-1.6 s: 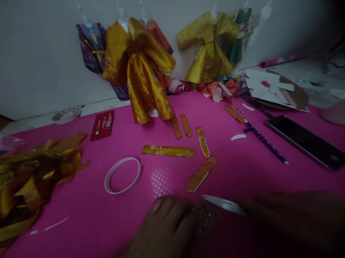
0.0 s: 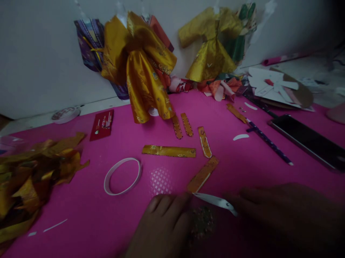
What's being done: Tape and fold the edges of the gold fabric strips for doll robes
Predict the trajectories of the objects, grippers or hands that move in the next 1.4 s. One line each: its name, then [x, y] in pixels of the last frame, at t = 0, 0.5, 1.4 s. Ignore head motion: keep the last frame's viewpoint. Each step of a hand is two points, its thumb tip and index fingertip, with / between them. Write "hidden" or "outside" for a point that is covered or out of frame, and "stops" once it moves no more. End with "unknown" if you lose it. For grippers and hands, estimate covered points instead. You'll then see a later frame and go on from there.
right hand: [263, 219]/[234, 215] [260, 217]/[230, 210] [253, 209]/[232, 210]

